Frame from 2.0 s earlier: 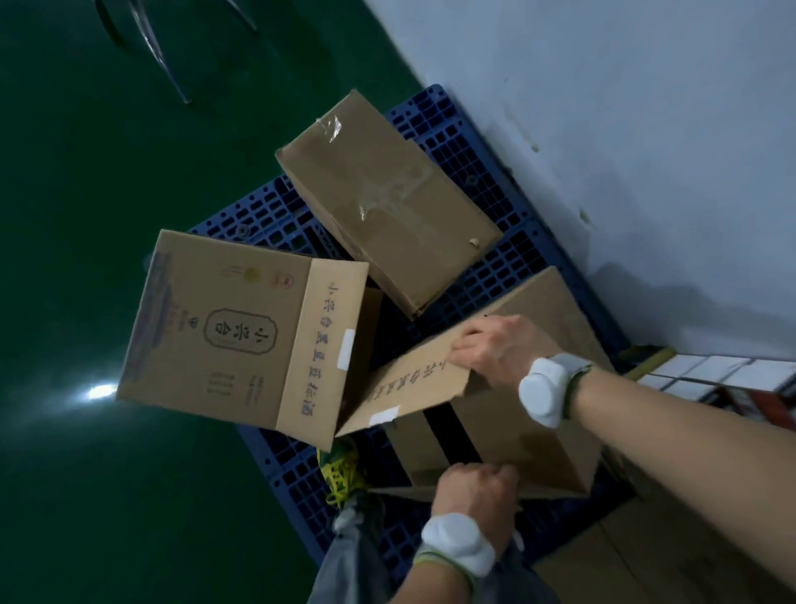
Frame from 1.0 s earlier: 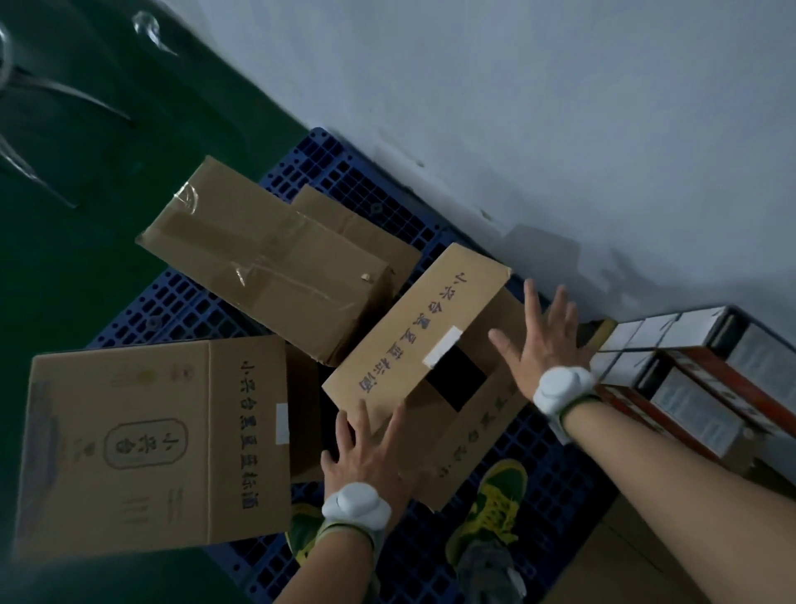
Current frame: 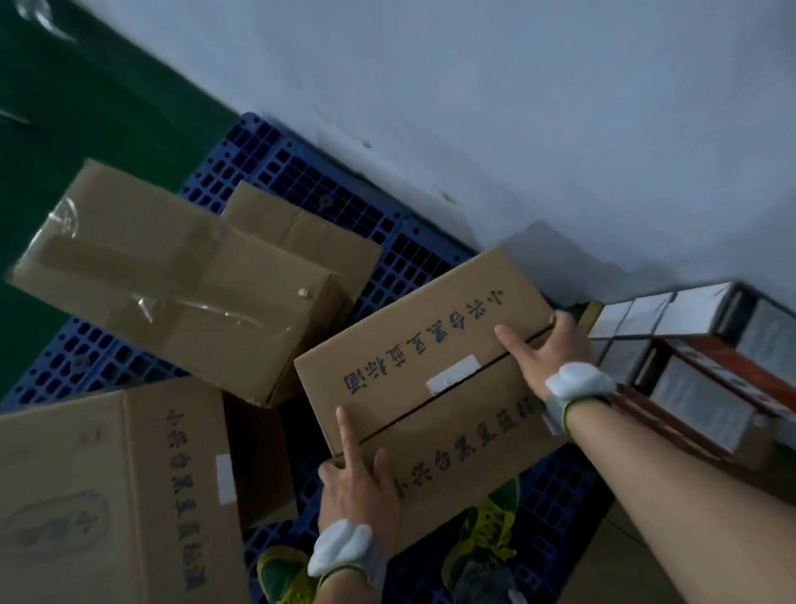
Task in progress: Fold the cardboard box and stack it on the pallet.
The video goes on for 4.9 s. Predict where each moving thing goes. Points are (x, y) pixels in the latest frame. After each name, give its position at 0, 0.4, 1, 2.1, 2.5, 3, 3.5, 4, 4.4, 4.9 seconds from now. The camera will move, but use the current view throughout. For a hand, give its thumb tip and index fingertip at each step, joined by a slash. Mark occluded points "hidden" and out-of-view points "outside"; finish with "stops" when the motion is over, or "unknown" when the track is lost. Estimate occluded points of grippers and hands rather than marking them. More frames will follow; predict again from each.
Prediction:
printed cardboard box: (442, 392) (493, 335) (481, 318) (536, 309) stops
taped cardboard box with handwriting: (187, 284) (187, 284) (187, 284) (187, 284) (187, 284) (187, 284) (211, 289) (221, 302) (184, 250) (213, 214)
left hand: (380, 441)/(332, 408) (429, 310)/(416, 256) (433, 321)/(372, 288) (355, 357)/(350, 351) (39, 444)/(60, 437) (52, 434)/(63, 425) (99, 187)/(95, 157) (99, 161)/(63, 195) (4, 95)/outside (79, 269)/(52, 261)
right hand: (498, 326)/(547, 320) (589, 339)/(631, 378) (563, 396)/(545, 421) (459, 396)/(461, 408) (257, 427)/(307, 383) (223, 338)/(283, 281) (323, 247)/(351, 282) (316, 260)/(322, 288) (279, 252)/(293, 271) (287, 269)/(312, 256)

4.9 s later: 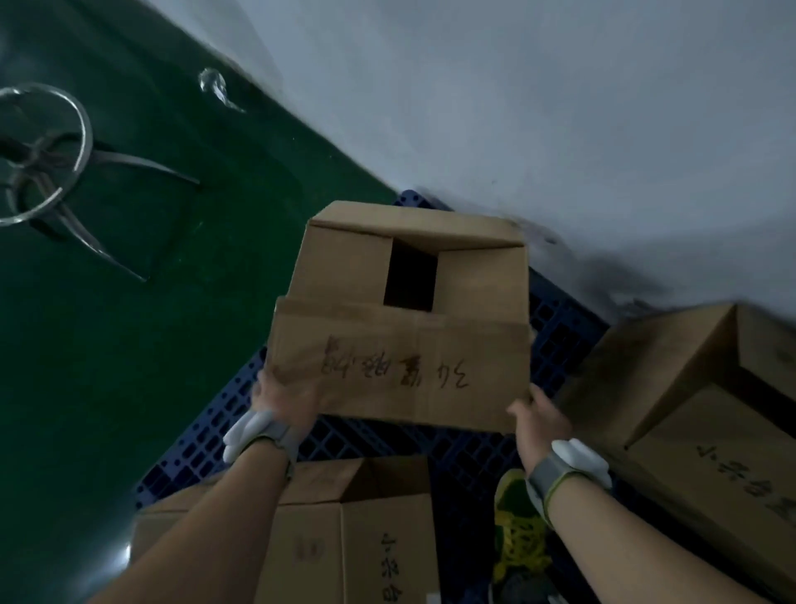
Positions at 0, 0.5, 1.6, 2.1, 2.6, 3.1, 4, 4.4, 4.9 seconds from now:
taped cardboard box with handwriting: (408, 318) (421, 338) (417, 369) (444, 348) (515, 315) (519, 308) (522, 316) stops
printed cardboard box: (317, 542) (317, 542) (317, 542) (317, 542) (317, 542) (317, 542) outside outside outside
left hand: (313, 386)/(281, 370) (360, 418)/(348, 384) (361, 392)/(302, 365) (373, 361)/(327, 351) (438, 325)/(398, 277) (455, 350)/(409, 323) (361, 557)/(365, 510) outside outside
right hand: (515, 403)/(529, 383) (519, 295)/(558, 284) (487, 368)/(512, 330) (532, 357)/(560, 374) (553, 373)/(622, 377) (514, 420)/(485, 378) outside outside outside

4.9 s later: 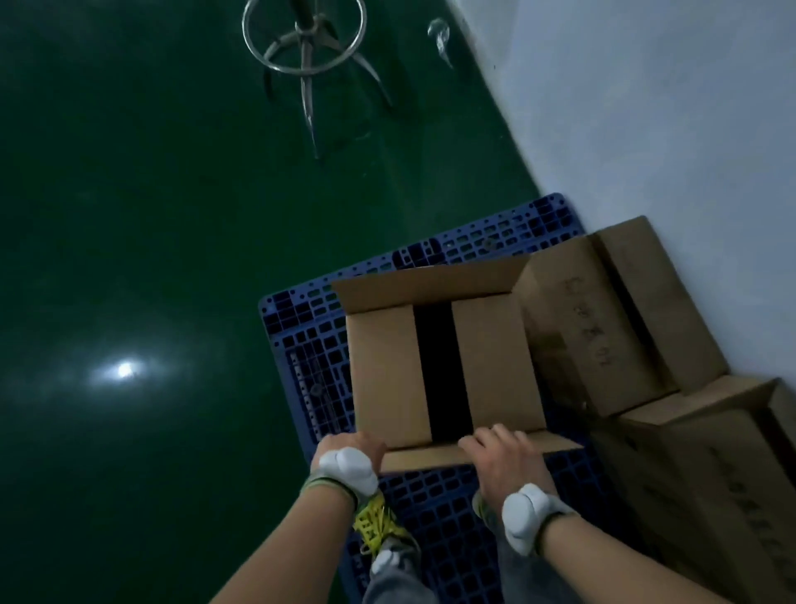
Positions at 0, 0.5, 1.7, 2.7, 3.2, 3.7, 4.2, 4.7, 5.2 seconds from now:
printed cardboard box: (442, 371) (447, 394) (439, 389) (442, 395) (439, 397) (426, 415) (587, 424) outside outside
left hand: (363, 469)/(376, 455) (434, 490)/(425, 467) (390, 444)/(388, 395) (375, 400)/(331, 395) (374, 398)/(356, 401) (360, 397)/(341, 404) (581, 350)/(478, 331) outside outside
right hand: (480, 464)/(466, 449) (509, 504)/(486, 462) (480, 393)/(539, 380) (492, 361)/(536, 358) (498, 360)/(526, 363) (510, 373)/(534, 383) outside unknown

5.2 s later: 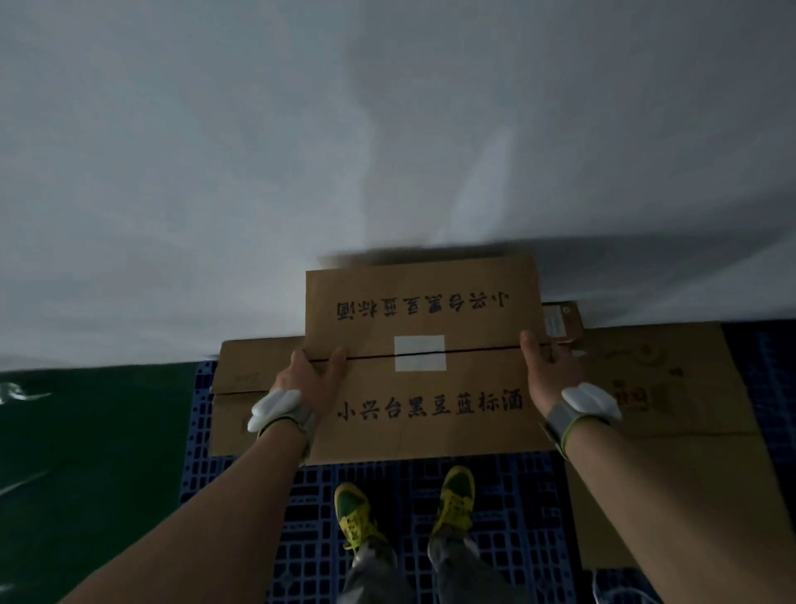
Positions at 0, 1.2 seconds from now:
left hand: (346, 346)/(312, 366) (357, 349)/(328, 359)
right hand: (525, 325)/(542, 339) (508, 328)/(526, 333)

